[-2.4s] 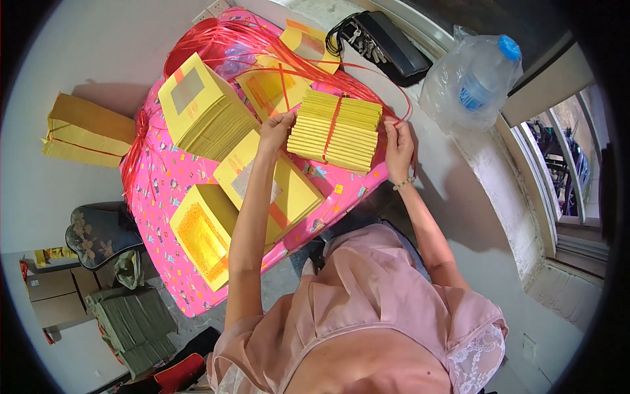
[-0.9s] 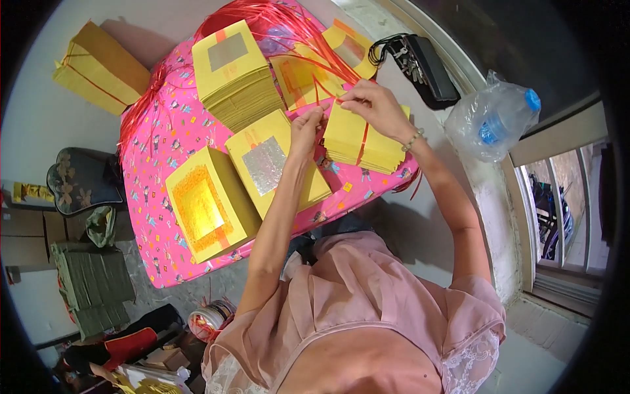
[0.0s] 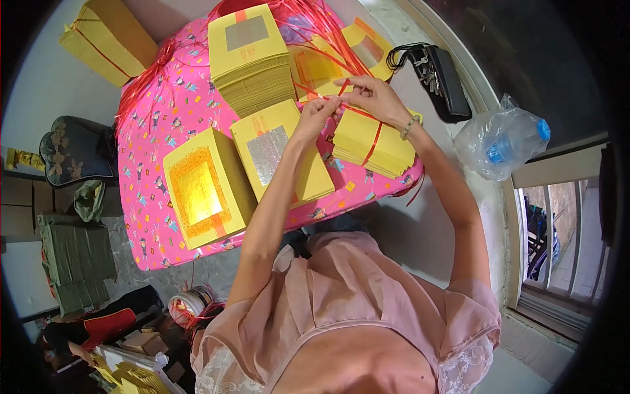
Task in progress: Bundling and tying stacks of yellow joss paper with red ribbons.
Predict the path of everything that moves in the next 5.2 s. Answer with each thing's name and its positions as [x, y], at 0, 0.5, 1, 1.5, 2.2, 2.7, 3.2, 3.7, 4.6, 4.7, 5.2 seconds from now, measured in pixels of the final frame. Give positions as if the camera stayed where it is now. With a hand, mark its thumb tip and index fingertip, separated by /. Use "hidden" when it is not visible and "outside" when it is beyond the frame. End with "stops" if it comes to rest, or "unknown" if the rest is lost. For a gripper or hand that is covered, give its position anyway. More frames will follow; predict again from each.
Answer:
red tying ribbon: [340, 98] [340, 101] [345, 101] [347, 111] [350, 112] [354, 112] [349, 104] [350, 102] [348, 102] [348, 103] [346, 111]
left hand: [336, 97]/[343, 110] [345, 104]/[349, 99] [341, 106]/[339, 99] [334, 109]/[337, 115] [328, 101]/[333, 109] [326, 96]/[333, 102] [349, 100]/[346, 101] [347, 100]/[347, 104] [344, 103]/[344, 98] [344, 104]/[344, 100] [334, 113]/[335, 114]
right hand: [344, 97]/[347, 95] [352, 101]/[350, 102] [350, 101]/[351, 98] [371, 113]/[374, 110] [377, 114]/[381, 113] [378, 112]/[381, 110] [350, 97]/[351, 90] [357, 110]/[364, 105] [356, 104]/[354, 99] [357, 106]/[359, 102] [370, 109]/[374, 105]

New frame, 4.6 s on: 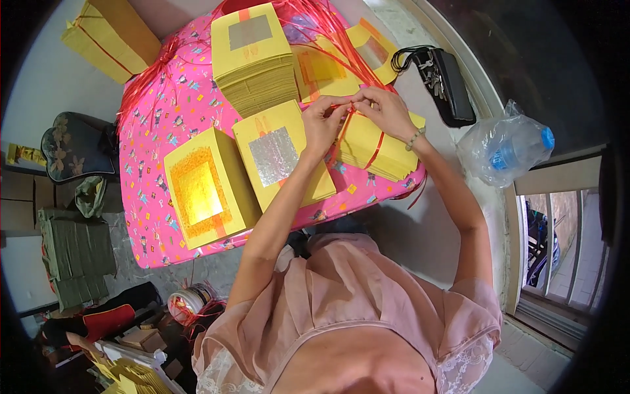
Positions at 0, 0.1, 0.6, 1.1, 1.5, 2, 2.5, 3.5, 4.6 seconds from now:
red tying ribbon: [351, 104] [352, 105] [350, 113] [355, 113] [360, 114] [335, 101] stops
left hand: [347, 105]/[347, 100] [347, 106]/[347, 102] [337, 114]/[338, 115] [334, 112]/[339, 114] [335, 111]/[352, 115] [357, 116]/[346, 120] [360, 125]/[344, 123] [363, 128]/[352, 124] [356, 128]/[347, 125]
right hand: [360, 107]/[358, 101] [361, 108]/[362, 104] [373, 112]/[378, 107] [395, 111]/[394, 106] [417, 159]/[413, 145] [426, 155]/[402, 156] [409, 141]/[411, 134] [419, 149]/[414, 138] [410, 176]/[410, 161]

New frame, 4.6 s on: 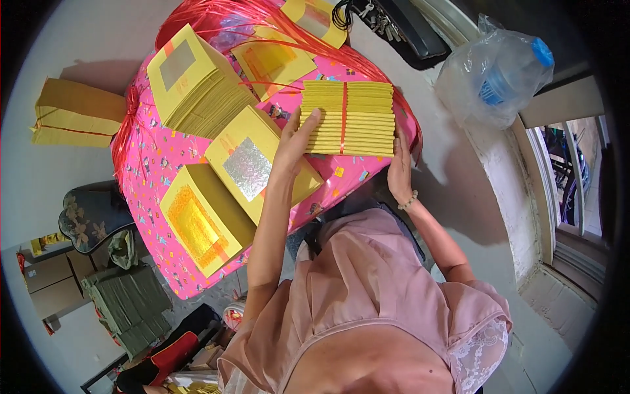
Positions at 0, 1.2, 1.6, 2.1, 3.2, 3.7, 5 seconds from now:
bundle of folded yellow joss paper: [348, 118] [347, 110] [346, 110] [350, 109] stops
left hand: [317, 110]/[313, 107] [336, 109]/[295, 92] [341, 102]/[289, 64] [359, 117]/[327, 73] [357, 119]/[329, 75] [356, 115]/[326, 74] [345, 114]/[323, 77]
right hand: [398, 138]/[395, 120] [383, 120]/[379, 102] [377, 109]/[373, 84] [367, 118]/[368, 81] [374, 123]/[368, 88] [375, 121]/[368, 85] [367, 140]/[362, 114]

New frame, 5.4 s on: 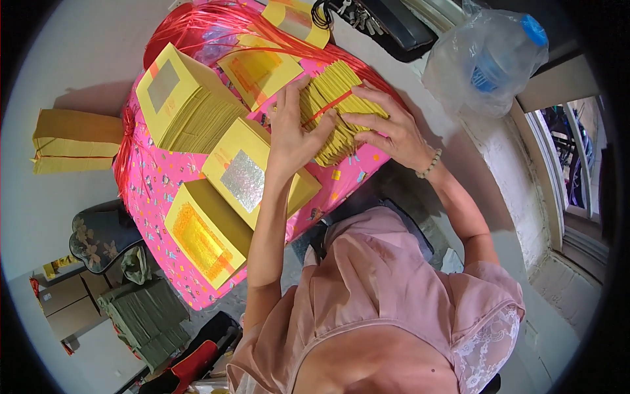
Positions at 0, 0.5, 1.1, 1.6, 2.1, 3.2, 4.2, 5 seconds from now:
left hand: [331, 115]/[308, 80] [330, 109]/[301, 75] [336, 112]/[307, 76] [328, 116]/[304, 80] [328, 116]/[303, 79] [331, 108]/[311, 82] [325, 83]/[320, 80] [271, 86]/[287, 80]
right hand: [359, 137]/[348, 117] [360, 128]/[347, 111] [360, 139]/[350, 117] [356, 141]/[345, 122] [358, 141]/[343, 131] [361, 139]/[349, 123] [363, 129]/[356, 115] [376, 131]/[382, 98]

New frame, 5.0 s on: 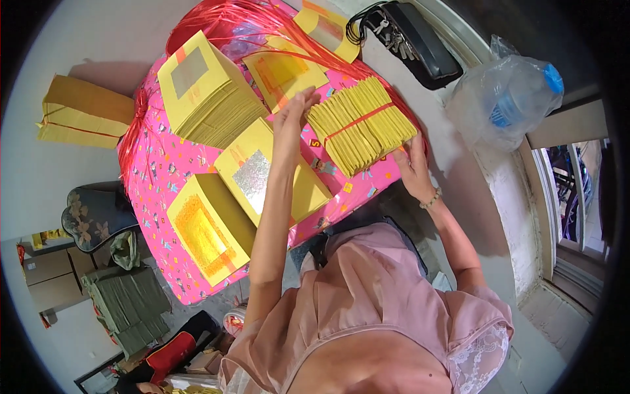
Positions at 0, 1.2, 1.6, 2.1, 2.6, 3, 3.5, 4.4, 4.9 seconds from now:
bundle of folded yellow joss paper: [360, 125] [365, 126] [367, 128] [366, 128] [360, 125] [361, 128] [360, 142] [356, 140] [353, 139]
red tying ribbon: hidden hidden hidden hidden hidden hidden hidden [341, 95] [355, 137]
left hand: [300, 92]/[314, 89] [366, 102]/[348, 87] [375, 101]/[352, 88] [373, 100]/[351, 87] [293, 82]/[288, 68] [302, 118]/[332, 106] [347, 181]/[316, 146] [346, 154]/[306, 127] [365, 179]/[305, 144]
right hand: [392, 150]/[402, 120] [399, 141]/[394, 122] [398, 142]/[393, 123] [397, 142]/[394, 123] [422, 124]/[402, 110] [388, 129]/[388, 104] [403, 169]/[402, 131] [381, 146]/[385, 105] [397, 143]/[393, 113]

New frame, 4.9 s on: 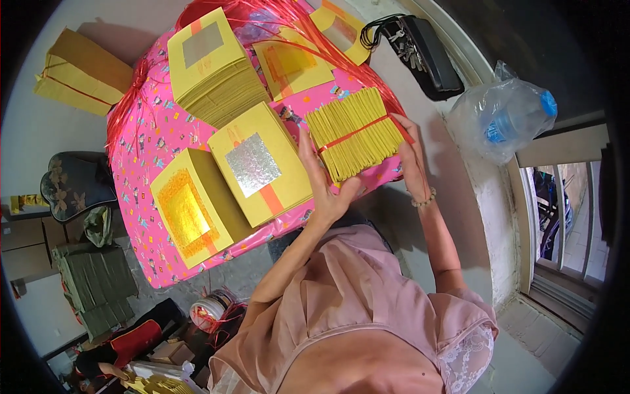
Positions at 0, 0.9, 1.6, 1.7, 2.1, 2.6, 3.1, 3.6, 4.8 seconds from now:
bundle of folded yellow joss paper: [354, 134] [360, 124] [361, 131] [362, 133] [362, 134] [353, 137] [351, 137] [186, 191] [168, 268]
red tying ribbon: [356, 132] [395, 114] [386, 116] [383, 117] [375, 122] [367, 124] [359, 130] [183, 181] [170, 287]
left hand: [361, 174]/[307, 132] [385, 164]/[384, 135] [365, 133]/[361, 102] [355, 123]/[350, 95] [331, 111]/[319, 79] [336, 141]/[300, 111] [351, 144]/[317, 124] [194, 193]/[193, 161] [175, 292]/[178, 283]
right hand: [396, 144]/[394, 116] [389, 133]/[385, 112] [386, 131]/[386, 107] [383, 130]/[382, 107] [388, 134]/[382, 112] [382, 136]/[377, 120] [392, 142]/[389, 130] [228, 206]/[205, 133] [221, 222]/[203, 215]

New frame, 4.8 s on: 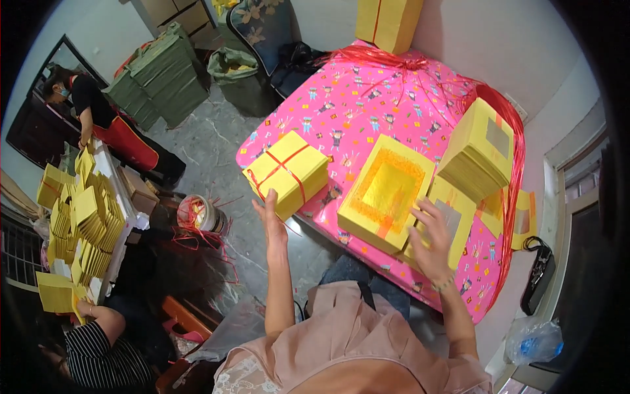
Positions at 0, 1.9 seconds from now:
bundle of folded yellow joss paper: [286, 174] [349, 96]
red tying ribbon: [262, 183] [333, 91]
left hand: [263, 192]/[259, 187] [360, 234]/[369, 215]
right hand: [412, 229]/[414, 212] [391, 248]/[399, 235]

